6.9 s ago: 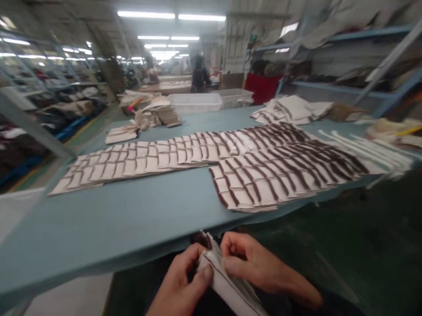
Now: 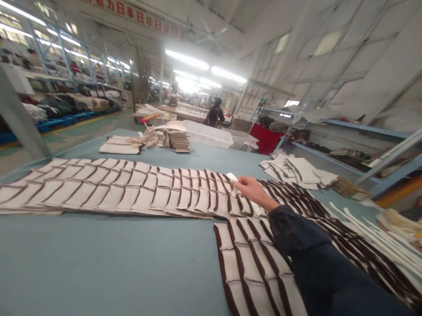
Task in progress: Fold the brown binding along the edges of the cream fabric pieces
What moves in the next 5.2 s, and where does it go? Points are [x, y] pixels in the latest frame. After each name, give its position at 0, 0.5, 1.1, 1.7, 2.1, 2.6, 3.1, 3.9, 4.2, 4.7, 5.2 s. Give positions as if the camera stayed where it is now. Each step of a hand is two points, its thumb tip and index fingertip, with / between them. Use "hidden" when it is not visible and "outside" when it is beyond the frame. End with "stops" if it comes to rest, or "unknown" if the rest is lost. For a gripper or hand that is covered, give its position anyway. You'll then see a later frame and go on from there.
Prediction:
white label strip: [233, 179] hidden hidden hidden outside outside hidden hidden hidden hidden hidden

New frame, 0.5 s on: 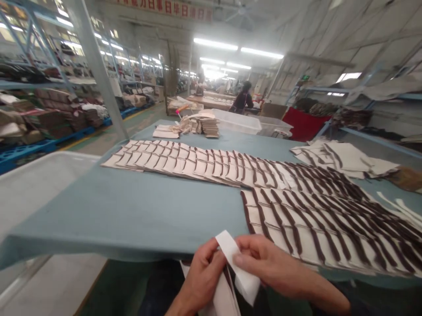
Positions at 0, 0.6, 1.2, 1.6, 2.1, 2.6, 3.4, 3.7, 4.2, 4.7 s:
cream fabric piece with brown binding: [221, 297] outside outside outside outside outside [226, 313] [224, 309] outside outside
white label strip: [237, 265] [247, 311] [250, 308] [242, 296] [238, 293] [246, 305] outside outside outside [223, 305]
left hand: [230, 246]/[237, 249] [239, 292]/[239, 279] [249, 309]/[244, 312] [244, 302]/outside [228, 300]/[222, 310] outside [222, 301]/outside [222, 297]/[225, 309] [218, 302]/[218, 310] [215, 294]/[215, 300]
right hand: [227, 260]/[233, 267] [238, 289]/outside [248, 293]/outside [241, 298]/[238, 298] [240, 281]/[237, 291] [247, 297]/[242, 300] outside [242, 305]/outside [224, 287]/[224, 298] [221, 280]/[221, 292]

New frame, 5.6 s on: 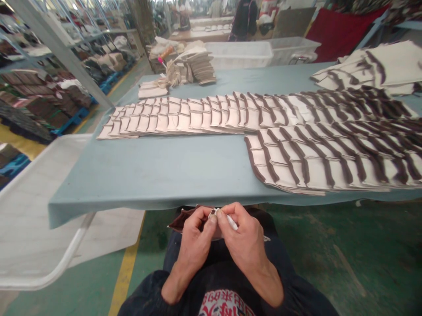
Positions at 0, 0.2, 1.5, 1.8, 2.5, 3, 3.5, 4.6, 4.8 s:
cream fabric piece with brown binding: [215, 232] [214, 235] [207, 261] [214, 268] [217, 259] [215, 253] [220, 257] [233, 248] [235, 247]
white label strip: [228, 220] [229, 224] [225, 262] [232, 286] [232, 277] [222, 279] [242, 301] [240, 302] [238, 297]
left hand: [217, 214]/[220, 221] [216, 218]/[220, 225] [208, 228]/[211, 235] [216, 238]/[216, 246] [212, 235]/[221, 241] [211, 240]/[227, 244] [223, 243]/[208, 255] [240, 246]/[207, 259] [237, 244]/[210, 257]
right hand: [220, 212]/[222, 219] [220, 214]/[222, 221] [225, 210]/[221, 205] [210, 238]/[231, 236] [225, 237]/[239, 239] [225, 238]/[229, 241] [241, 249]/[235, 256] [232, 250]/[240, 263] [236, 250]/[246, 264]

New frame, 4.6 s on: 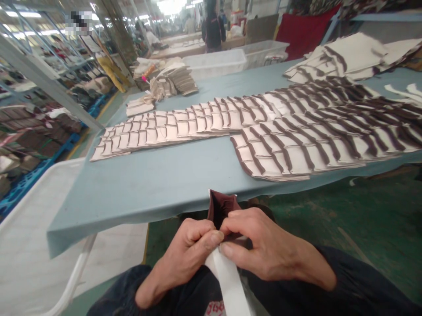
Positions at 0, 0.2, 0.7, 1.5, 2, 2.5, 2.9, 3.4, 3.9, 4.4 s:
cream fabric piece with brown binding: [222, 239] [224, 238] [225, 244] [217, 239] [234, 248] [231, 247] [228, 252] [224, 256] stops
white label strip: [230, 284] [229, 282] [227, 285] [177, 269] [185, 267] [185, 266] [185, 269] [181, 274] stops
left hand: [223, 234]/[199, 253] [222, 232]/[204, 252] [229, 242]/[201, 252] [181, 221]/[175, 226] [219, 216]/[215, 226] [223, 214]/[218, 226] [222, 214]/[219, 225] [221, 221]/[214, 230] [223, 224]/[214, 231] [221, 226]/[215, 231]
right hand: [222, 241]/[230, 251] [225, 241]/[237, 253] [226, 238]/[228, 248] [238, 205]/[246, 215] [243, 197]/[254, 209] [229, 221]/[236, 215] [229, 219]/[231, 219] [228, 226]/[233, 228] [225, 224]/[231, 230] [225, 222]/[231, 232]

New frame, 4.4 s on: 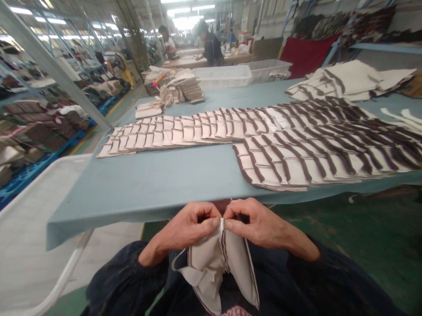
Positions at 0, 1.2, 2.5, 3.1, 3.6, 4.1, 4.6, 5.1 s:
cream fabric piece with brown binding: [222, 255] [223, 260] [220, 266] [219, 258] [220, 260] [217, 264] [218, 266] [224, 262]
white label strip: [179, 269] [183, 270] [177, 277] [177, 272] [178, 270] [174, 287] [175, 283] [197, 273]
left hand: [222, 225]/[215, 231] [217, 231]/[218, 238] [221, 236]/[213, 243] [219, 228]/[214, 235] [219, 231]/[213, 237] [227, 237]/[211, 243] [217, 236]/[216, 239] [217, 230]/[223, 234]
right hand: [225, 223]/[230, 232] [228, 226]/[230, 231] [224, 233]/[226, 239] [225, 228]/[225, 231] [224, 228]/[227, 232] [229, 234]/[229, 239] [226, 236]/[229, 238] [225, 231]/[232, 235]

